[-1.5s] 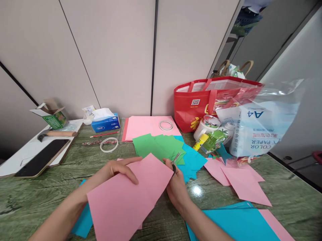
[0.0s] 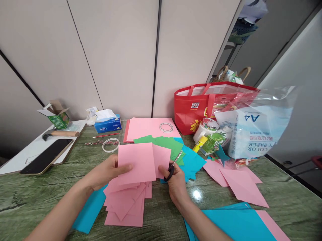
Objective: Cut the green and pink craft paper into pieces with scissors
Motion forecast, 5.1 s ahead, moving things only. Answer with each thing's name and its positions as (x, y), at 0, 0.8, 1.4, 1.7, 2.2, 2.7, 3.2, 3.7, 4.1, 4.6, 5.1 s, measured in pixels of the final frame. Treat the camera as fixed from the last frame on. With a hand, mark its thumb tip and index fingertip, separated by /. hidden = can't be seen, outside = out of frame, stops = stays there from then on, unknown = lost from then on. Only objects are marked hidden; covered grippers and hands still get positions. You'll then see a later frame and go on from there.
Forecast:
black-handled scissors: (173, 167) (178, 166) (156, 181) stops
pink paper sheet: (143, 163) (143, 157) (133, 138) (138, 141) (146, 150) stops
left hand: (135, 165)/(138, 166) (130, 158)/(133, 158) (124, 148)/(124, 147) (128, 150)/(128, 153) (135, 157)/(135, 161) (134, 157)/(135, 161) (133, 159)/(137, 155) (134, 157)/(135, 158) (134, 158)/(136, 155) (134, 159)/(135, 157) (134, 158)/(136, 159)
right hand: (160, 166)/(164, 161) (167, 161)/(171, 158) (145, 190)/(147, 177) (145, 189)/(145, 176) stops

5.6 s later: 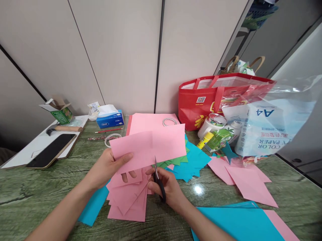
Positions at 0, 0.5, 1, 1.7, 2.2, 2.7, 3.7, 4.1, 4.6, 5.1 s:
black-handled scissors: (158, 179) (158, 178) (158, 178) (160, 178) (160, 177) (160, 177) (162, 181) (162, 181) (155, 184) (153, 198)
pink paper sheet: (149, 147) (149, 147) (150, 148) (152, 150) (152, 150) (152, 150) (156, 153) (144, 156) (153, 151) (150, 159)
folded pink paper piece: hidden hidden hidden hidden hidden hidden hidden hidden (131, 162) (128, 173)
left hand: (135, 155)/(138, 154) (135, 155)/(137, 156) (135, 156)/(138, 154) (137, 158)/(140, 158) (138, 159)/(140, 159) (138, 159)/(140, 160) (141, 162)/(144, 167) (141, 162)/(144, 164) (127, 153)/(132, 141) (135, 160)/(131, 166)
right hand: (147, 184)/(149, 177) (147, 183)/(149, 177) (147, 183)/(149, 174) (148, 183)/(151, 175) (148, 183)/(151, 175) (148, 182)/(152, 176) (148, 183)/(155, 180) (148, 183)/(154, 176) (144, 192)/(149, 184) (140, 206)/(141, 196)

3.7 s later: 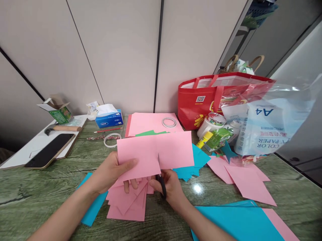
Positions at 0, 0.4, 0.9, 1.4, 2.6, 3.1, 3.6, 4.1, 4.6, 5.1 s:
black-handled scissors: (162, 181) (162, 181) (154, 184) (152, 198) (170, 170) (175, 164) (178, 164) (159, 179) stops
pink paper sheet: (155, 153) (144, 156) (152, 151) (150, 159) (145, 148) (143, 144) (142, 145) (151, 139) (154, 144) (154, 144)
folded pink paper piece: hidden hidden (129, 162) (128, 174) stops
left hand: (140, 162)/(143, 167) (141, 162)/(144, 164) (126, 153)/(131, 141) (134, 160)/(130, 166) (124, 150)/(129, 141) (121, 150)/(125, 143) (120, 147)/(123, 142) (132, 149)/(135, 146) (134, 153)/(137, 148) (133, 153)/(138, 146)
right hand: (147, 183)/(155, 180) (147, 183)/(153, 176) (143, 192)/(149, 184) (139, 207)/(140, 196) (157, 165)/(161, 163) (164, 161)/(168, 158) (167, 159)/(171, 156) (146, 188)/(146, 172) (148, 185)/(148, 167) (147, 185)/(148, 168)

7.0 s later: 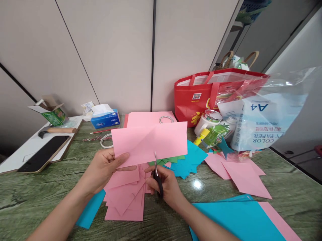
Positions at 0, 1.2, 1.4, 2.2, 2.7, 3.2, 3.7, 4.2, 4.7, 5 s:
black-handled scissors: (157, 176) (159, 176) (159, 176) (154, 181) (165, 166) (179, 153) (187, 153) (147, 183) stops
pink paper sheet: (150, 143) (148, 147) (147, 147) (136, 148) (132, 176) (139, 162) (135, 159) (132, 154) (138, 158) (138, 158)
left hand: (130, 154)/(135, 145) (133, 157)/(137, 149) (132, 156)/(137, 148) (132, 153)/(133, 148) (130, 183)/(134, 177) (126, 169)/(128, 165) (123, 166)/(124, 162) (121, 163)/(121, 161) (127, 168)/(127, 165) (127, 169)/(128, 167)
right hand: (145, 179)/(146, 174) (146, 178)/(148, 171) (146, 177)/(148, 172) (141, 191)/(145, 178) (161, 159)/(157, 157) (166, 158)/(171, 149) (174, 152)/(180, 145) (140, 194)/(136, 181) (140, 191)/(141, 187) (139, 189)/(142, 184)

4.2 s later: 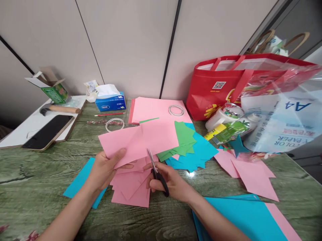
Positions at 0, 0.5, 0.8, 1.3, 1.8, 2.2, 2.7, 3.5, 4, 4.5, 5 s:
black-handled scissors: (157, 174) (159, 173) (159, 173) (160, 175) (159, 176) (160, 177) (160, 177) (160, 175) (162, 179) (161, 177) (161, 174)
pink paper sheet: (140, 142) (148, 148) (148, 148) (148, 148) (144, 152) (147, 152) stops
left hand: (129, 151)/(128, 148) (136, 157)/(135, 153) (136, 158)/(136, 155) (137, 160)/(135, 155) (136, 159)/(135, 156) (137, 161)/(136, 155) (138, 161)/(136, 155) (139, 162)/(136, 157) (140, 163)/(140, 160) stops
right hand: (150, 185)/(145, 170) (150, 182)/(150, 177) (150, 180)/(151, 175) (149, 181)/(148, 173) (148, 183)/(149, 176) (149, 186)/(150, 175) (149, 182)/(151, 174) (148, 179)/(151, 173) (149, 181)/(153, 167) (149, 180)/(153, 167) (148, 179)/(153, 171)

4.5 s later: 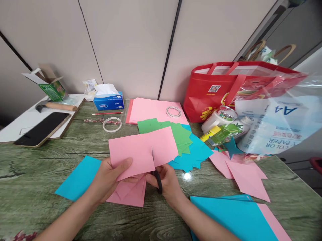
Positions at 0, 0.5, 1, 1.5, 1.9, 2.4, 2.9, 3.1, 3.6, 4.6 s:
black-handled scissors: (156, 175) (156, 172) (156, 172) (156, 171) (164, 163) (188, 156) (166, 162) (168, 161) (176, 158) (170, 156)
pink paper sheet: (144, 152) (144, 152) (144, 151) (144, 151) (133, 155) (182, 134) (182, 140) stops
folded pink paper piece: hidden hidden hidden hidden hidden (130, 156) (130, 156) (142, 164) (149, 157) (134, 144)
left hand: (136, 161)/(137, 157) (136, 160)/(137, 158) (135, 161)/(137, 159) (135, 161)/(136, 158) (136, 161)/(137, 171) (138, 180)/(135, 146) (128, 160)/(134, 154) (131, 175)/(143, 173) (136, 167)/(125, 137) (130, 157)/(131, 154)
right hand: (144, 178)/(149, 166) (143, 177)/(149, 170) (144, 175)/(150, 172) (145, 174)/(151, 172) (153, 164)/(154, 160) (184, 147)/(183, 149) (155, 161)/(160, 159) (156, 160)/(160, 156) (161, 157)/(168, 151) (159, 157)/(164, 146)

